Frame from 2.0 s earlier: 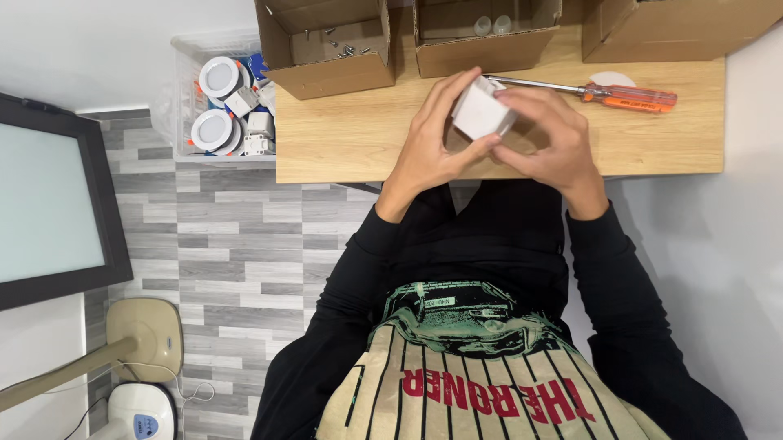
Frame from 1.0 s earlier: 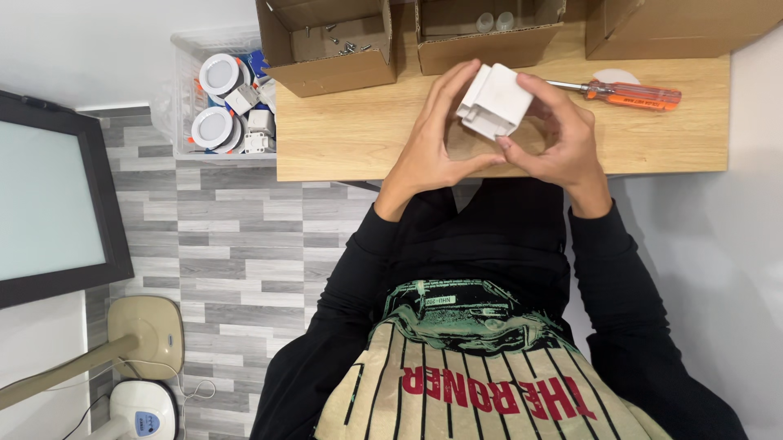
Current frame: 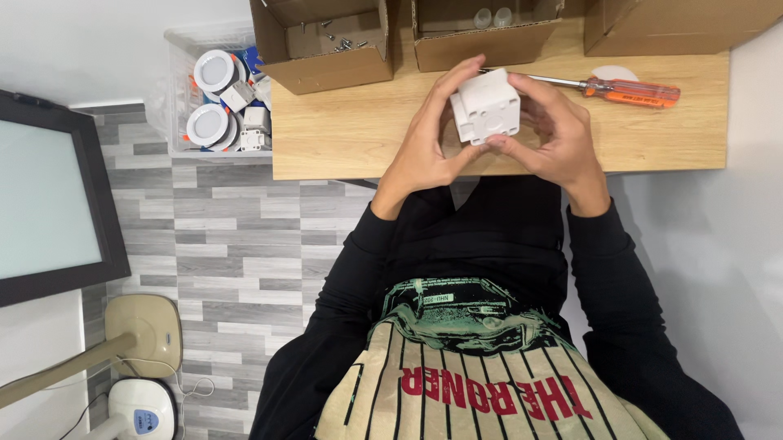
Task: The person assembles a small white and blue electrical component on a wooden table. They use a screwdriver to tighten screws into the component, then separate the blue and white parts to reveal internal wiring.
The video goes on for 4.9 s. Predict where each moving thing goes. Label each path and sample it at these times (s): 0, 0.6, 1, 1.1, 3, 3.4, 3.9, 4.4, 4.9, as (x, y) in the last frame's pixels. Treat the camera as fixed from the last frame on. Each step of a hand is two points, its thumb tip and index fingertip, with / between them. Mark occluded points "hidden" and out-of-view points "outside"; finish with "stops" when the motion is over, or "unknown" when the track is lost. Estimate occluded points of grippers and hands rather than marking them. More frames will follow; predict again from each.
white and blue electrical component: (253, 141) (253, 141) (253, 141) (253, 141) (253, 141) (253, 141) (253, 141) (235, 128) (216, 115)
left hand: (494, 144)/(478, 66) (483, 132)/(486, 84) (479, 135)/(487, 92) (477, 134)/(489, 88) (478, 129)/(476, 109) (357, 132)/(352, 119) (245, 103)/(228, 101) (265, 143)/(240, 128) (232, 117)/(206, 108)
right hand: (489, 142)/(512, 77) (487, 138)/(502, 90) (505, 117)/(503, 77) (505, 115)/(501, 75) unknown

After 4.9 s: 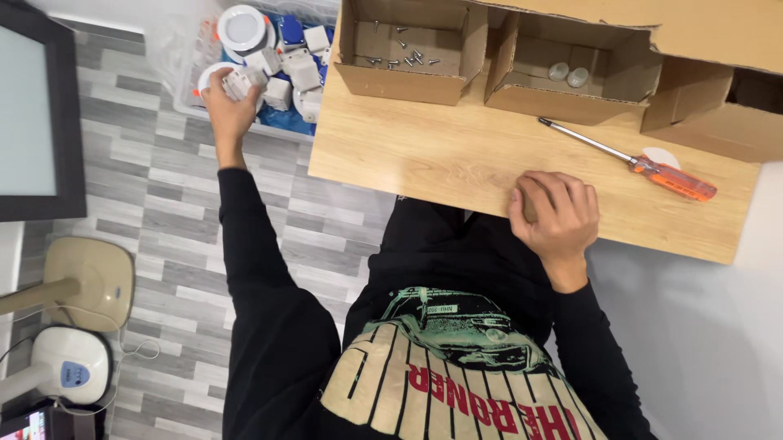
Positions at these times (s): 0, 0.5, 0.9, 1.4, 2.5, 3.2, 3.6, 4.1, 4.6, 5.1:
white and blue electrical component: (242, 83) (353, 151) (535, 186) (532, 179) (532, 173) (539, 172) (534, 172) (539, 171) (539, 172) (531, 174)
small round translucent cap: hidden (336, 142) (523, 175) (517, 169) (519, 171) stops
left hand: (258, 88)/(232, 71) (342, 156)/(326, 112) (516, 194)/(523, 151) (523, 186)/(543, 168) (543, 184)/(536, 154) (532, 178)/(558, 166) (542, 180)/(551, 156) (539, 175)/(550, 162) (529, 175)/(551, 165) (542, 185)/(544, 158)
right hand: (517, 189)/(519, 182) (517, 195)/(522, 189) (511, 212)/(556, 159) (515, 197)/(552, 160) (516, 192)/(553, 155) stops

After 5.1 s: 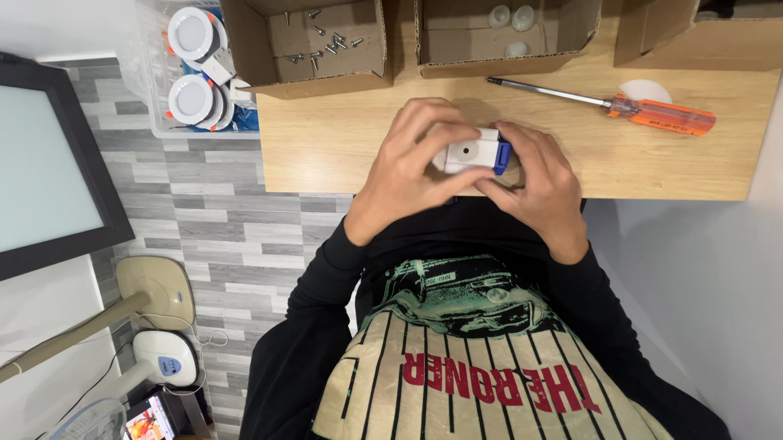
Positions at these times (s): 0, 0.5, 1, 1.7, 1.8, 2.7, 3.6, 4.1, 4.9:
orange-handled screwdriver: (609, 105) (609, 105) (609, 105) (609, 105) (609, 105) (642, 143) (613, 181) (611, 183) (605, 187)
small round translucent cap: (466, 150) (459, 148) (450, 54) outside outside hidden hidden hidden hidden
left hand: (486, 166)/(480, 137) (469, 156)/(476, 138) (450, 73)/(462, 60) (497, 165)/(493, 132) (504, 178)/(498, 135) (494, 167)/(486, 125) (490, 171)/(485, 130) stops
right hand: (466, 170)/(501, 125) (464, 170)/(498, 124) (462, 172)/(498, 126) (479, 188)/(510, 128) (519, 170)/(552, 124) (684, 160)/(711, 151) (686, 185)/(662, 182) (654, 205)/(668, 185) (655, 198)/(659, 190)

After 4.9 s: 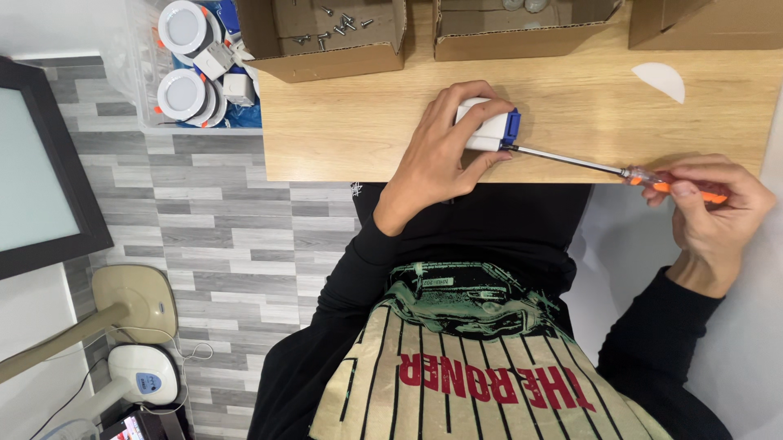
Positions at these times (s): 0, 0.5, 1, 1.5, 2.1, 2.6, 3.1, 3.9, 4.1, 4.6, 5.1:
right hand: (675, 181)/(677, 173) (692, 161)/(669, 170) (675, 191)/(691, 170) (683, 182)/(695, 174) (682, 182)/(689, 174) (691, 174)/(678, 175) (683, 193)/(694, 175) (699, 173)/(679, 168) (683, 184)/(693, 177) (693, 178)/(680, 172) (670, 196)/(693, 194)

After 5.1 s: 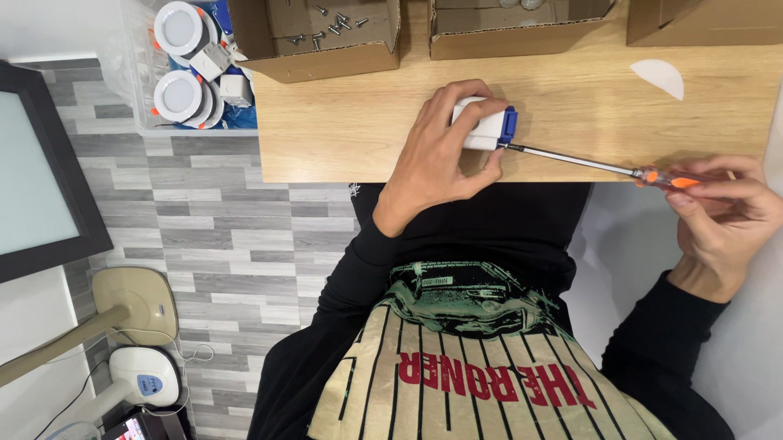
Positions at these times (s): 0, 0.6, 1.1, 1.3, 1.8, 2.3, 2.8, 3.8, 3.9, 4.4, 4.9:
white and blue electrical component: (485, 123) (485, 127) (491, 128) (487, 138) (487, 138) (486, 134) (479, 151) stops
orange-handled screwdriver: (634, 174) (638, 171) (647, 181) (657, 181) (683, 170) (668, 166) (646, 175) (620, 175) (618, 175) (612, 177) (608, 181)
small metal screw: (503, 145) (503, 150) (517, 165) hidden hidden hidden hidden hidden hidden hidden hidden
left hand: (500, 152)/(503, 107) (514, 157)/(517, 128) (512, 168)/(518, 158) (484, 145)/(492, 146) (386, 37)/(355, 41) (513, 155)/(501, 103) (500, 170)/(502, 149) (501, 182)/(501, 154) stops
right hand: (670, 194)/(693, 192) (675, 190)/(699, 198) (683, 202)/(712, 208) (695, 203)/(722, 210) (705, 205)/(740, 205) (752, 189)/(759, 182) (723, 197)/(735, 188) (695, 189)/(703, 183) (694, 188)/(699, 182) (664, 197)/(678, 187) (686, 192)/(656, 174)

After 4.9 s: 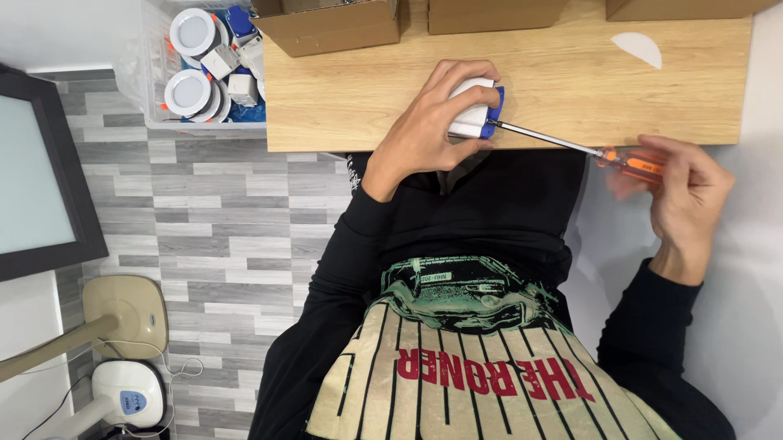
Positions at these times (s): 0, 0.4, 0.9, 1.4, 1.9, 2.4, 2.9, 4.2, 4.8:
orange-handled screwdriver: (598, 153) (601, 148) (601, 147) (599, 151) (606, 148) (609, 143) (606, 141) (624, 133) (641, 113)
small metal screw: hidden hidden hidden (491, 120) (500, 123) (499, 121) (499, 121) (504, 114) (444, 51)
left hand: (496, 143)/(496, 110) (495, 143)/(495, 110) (495, 145)/(494, 113) (497, 144)/(512, 93) (500, 130)/(517, 99) (494, 126)/(515, 99) (490, 126)/(512, 99) (503, 115)/(514, 98) (435, 62)/(436, 57)
right hand: (672, 154)/(643, 144) (643, 165)/(661, 153) (649, 150)/(651, 149) (657, 144)/(641, 156) (641, 174)/(675, 133) (641, 166)/(668, 151) (659, 142)/(662, 141) (666, 153)/(691, 148) (688, 131)/(714, 126)

